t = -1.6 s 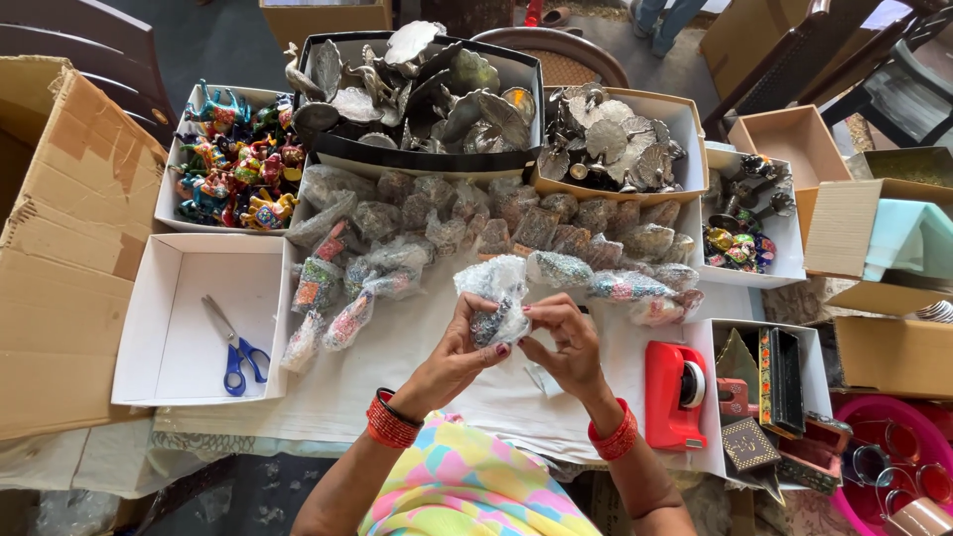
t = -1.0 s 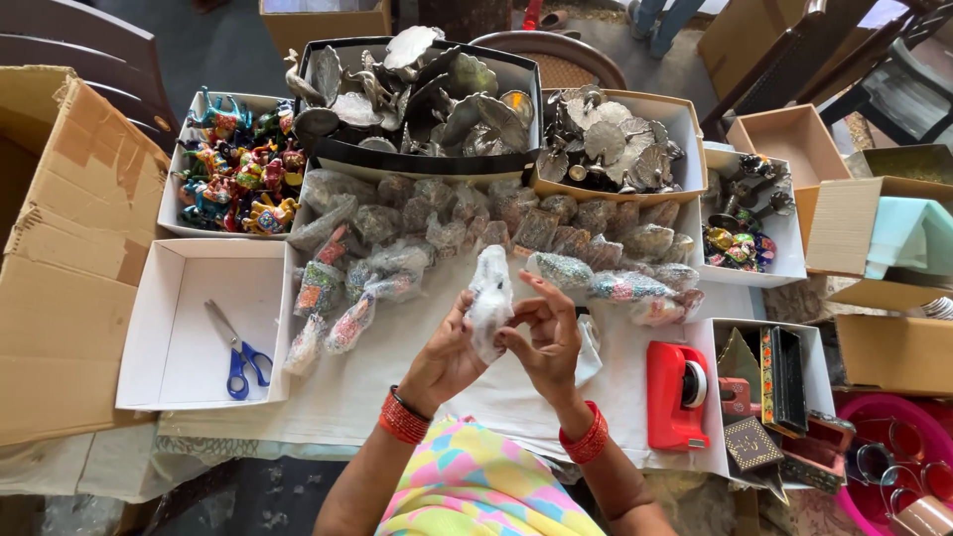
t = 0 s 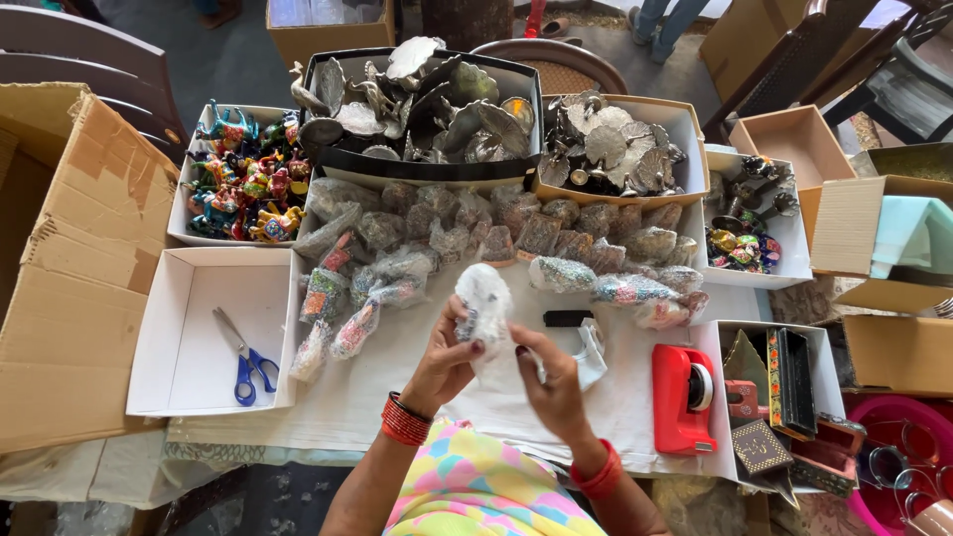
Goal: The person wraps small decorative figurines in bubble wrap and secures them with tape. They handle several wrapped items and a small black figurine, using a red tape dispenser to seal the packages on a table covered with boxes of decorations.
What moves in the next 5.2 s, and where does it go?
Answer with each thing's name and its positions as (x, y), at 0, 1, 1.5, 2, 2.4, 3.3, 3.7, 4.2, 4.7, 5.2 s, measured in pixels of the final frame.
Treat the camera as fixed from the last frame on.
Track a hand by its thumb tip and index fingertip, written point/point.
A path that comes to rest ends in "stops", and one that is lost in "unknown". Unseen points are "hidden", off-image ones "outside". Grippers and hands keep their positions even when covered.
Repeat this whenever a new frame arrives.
bubble-wrapped beaded figurine: (482, 308) (491, 307) (496, 312) (487, 324) (480, 320) (498, 350) (487, 350) stops
left hand: (484, 348)/(470, 316) (512, 349)/(493, 330) (511, 362)/(495, 336) (456, 327)/(498, 327) (459, 316)/(490, 323) (481, 340)/(494, 349) (465, 338)/(478, 347) (476, 349)/(470, 338) (477, 345)/(473, 339) (444, 333)/(446, 328)
right hand: (519, 355)/(511, 329) (523, 347)/(525, 319) (512, 360)/(536, 332) (475, 364)/(513, 320) (487, 358)/(491, 316) (499, 358)/(495, 345) (490, 350)/(485, 341) stops

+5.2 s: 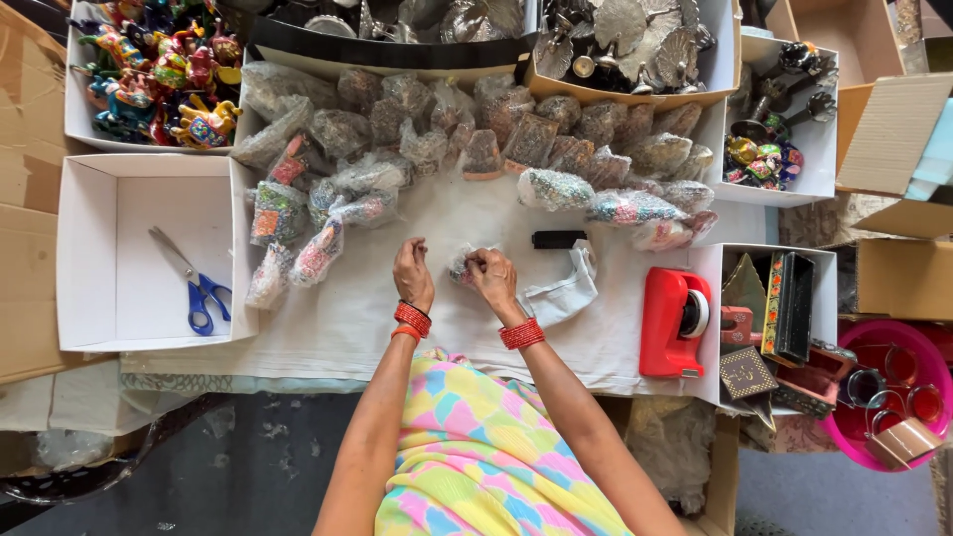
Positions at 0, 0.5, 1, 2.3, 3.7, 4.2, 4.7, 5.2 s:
bubble-wrapped beaded figurine: (468, 266) (485, 270) (494, 273) (523, 289) (485, 273) (492, 270) (521, 263) (534, 265)
left hand: (422, 246)/(424, 240) (487, 287)/(478, 273) (504, 286)/(481, 256) (521, 305)/(511, 276) (487, 271)/(464, 257) (488, 269)/(471, 252) (504, 294)/(502, 277) (537, 329)/(544, 326)
right hand: (469, 261)/(471, 258) (497, 277)/(495, 268) (507, 278)/(507, 271) (534, 304)/(535, 290) (496, 300)/(495, 269) (506, 305)/(493, 270) (541, 298)/(532, 286) (565, 303)/(549, 290)

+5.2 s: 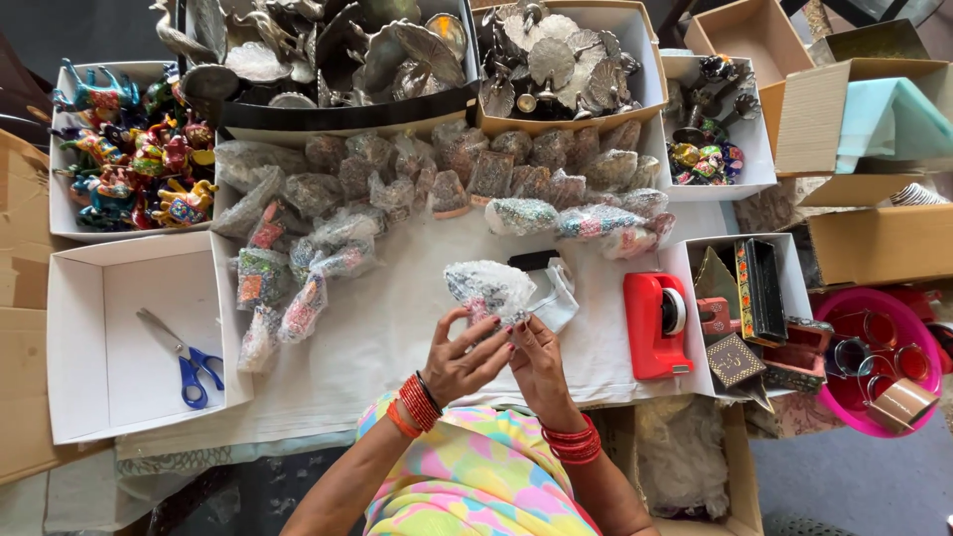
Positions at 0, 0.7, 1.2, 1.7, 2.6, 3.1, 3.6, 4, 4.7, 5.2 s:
bubble-wrapped beaded figurine: (490, 292) (487, 287) (475, 282) (472, 284) (478, 286) (467, 284) (407, 294) (434, 290) (490, 307) (485, 300)
left hand: (502, 352)/(507, 347) (481, 306)/(491, 293) (479, 304)/(477, 291) (481, 305)/(471, 288) (473, 308)/(476, 291) (467, 319)/(472, 296) (396, 306)/(425, 301) (414, 304)/(442, 298) (486, 329)/(494, 314) (483, 323)/(491, 298)
right hand: (527, 323)/(510, 313) (500, 320)/(501, 310) (488, 320)/(542, 281) (494, 307)/(502, 301) (494, 326)/(482, 319) (486, 330)/(476, 328) (503, 340)/(507, 341) (563, 316)/(565, 306) (686, 352)/(689, 344) (686, 362)/(682, 357)

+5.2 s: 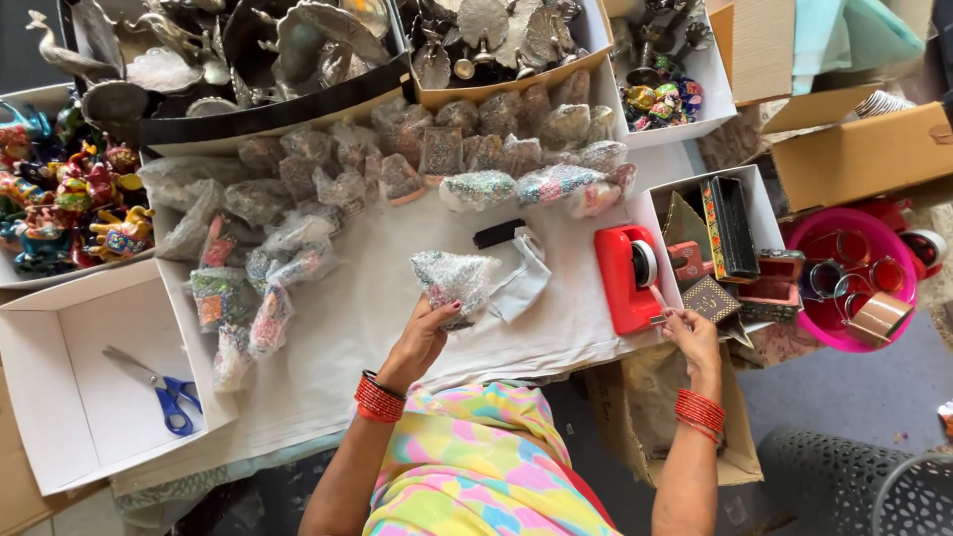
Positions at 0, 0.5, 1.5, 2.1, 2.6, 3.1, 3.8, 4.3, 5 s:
bubble-wrapped beaded figurine: (454, 283) (445, 281) (453, 267) (455, 267) (455, 270) (446, 272) (436, 264) (442, 276) (470, 300)
left hand: (454, 306)/(461, 279) (447, 303)/(449, 276) (460, 295)/(449, 263) (461, 294)/(452, 268) (476, 303)/(456, 270) (458, 294)/(447, 270) (442, 285)/(449, 267) (422, 285)/(440, 275) (452, 310)/(466, 305)
right hand: (670, 313)/(665, 309) (660, 331)/(654, 334) (487, 316)/(479, 313) (479, 308)/(478, 285) (478, 304)/(480, 285) (471, 310)/(491, 299) (474, 309)/(487, 295) (673, 317)/(689, 313) (483, 328)/(449, 332)

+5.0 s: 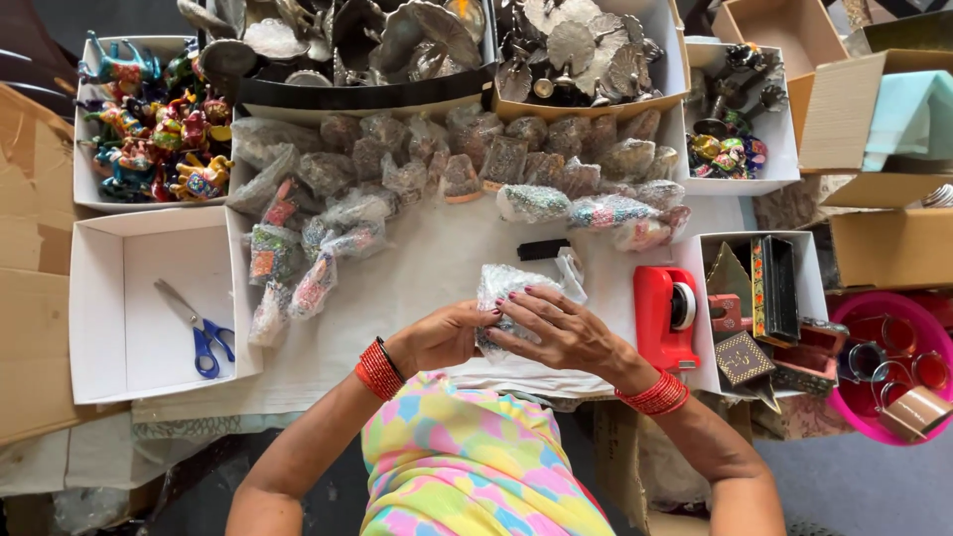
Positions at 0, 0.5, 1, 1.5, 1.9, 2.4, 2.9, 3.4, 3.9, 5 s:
bubble-wrapped beaded figurine: (514, 304) (516, 300) (513, 297) (503, 292) (511, 289) (516, 290) (516, 287) (516, 284) (512, 274) (503, 269)
left hand: (493, 310)/(507, 308) (485, 304)/(475, 284) (509, 296)/(510, 276) (501, 286)/(496, 260) (509, 282)/(505, 263) (516, 283)/(510, 269) (516, 282)/(507, 268) (515, 279)/(509, 267) (509, 276)/(500, 257) (504, 276)/(487, 253)
right hand: (521, 333)/(489, 330) (536, 305)/(529, 283) (548, 293)/(537, 271) (699, 366)/(726, 363) (695, 362)/(704, 359) (705, 359)/(707, 354) (693, 349)/(694, 347) (678, 383)/(674, 380) (633, 380)/(628, 370) (521, 294)/(523, 285)

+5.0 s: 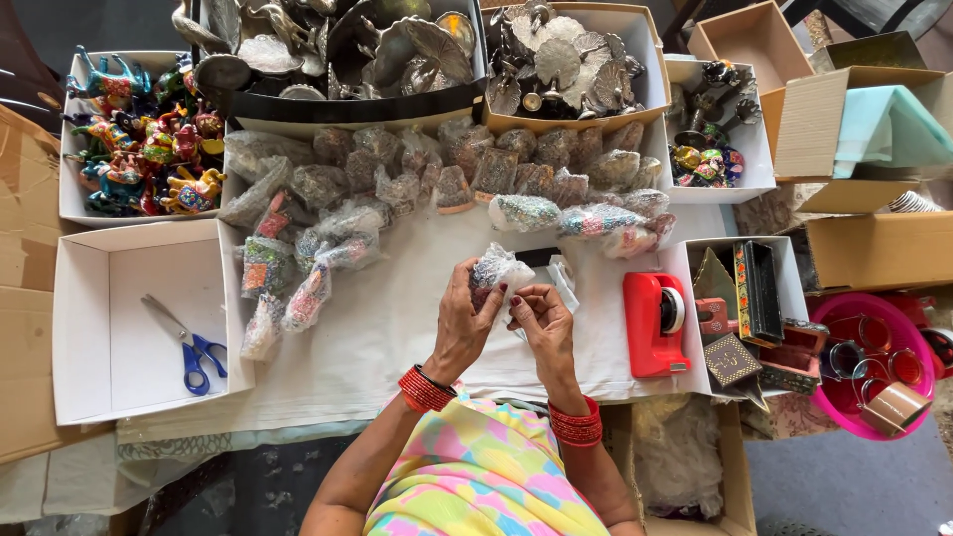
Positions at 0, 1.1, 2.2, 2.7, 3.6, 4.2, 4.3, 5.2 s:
bubble-wrapped beaded figurine: (499, 278) (498, 278) (481, 286) (487, 289) (502, 307) stops
left hand: (501, 285)/(483, 262) (496, 295)/(479, 261) (471, 267)/(470, 253) (483, 276)/(456, 264) (499, 330)/(496, 285) (498, 329)/(496, 311) (502, 329)/(495, 314) (489, 301)/(478, 287)
right hand: (517, 302)/(518, 293) (507, 302)/(518, 291) (514, 303)/(529, 276) (487, 319)/(499, 284) (527, 298)/(522, 269) (517, 297)/(515, 289) (515, 297)/(513, 289) (688, 346)/(692, 341)

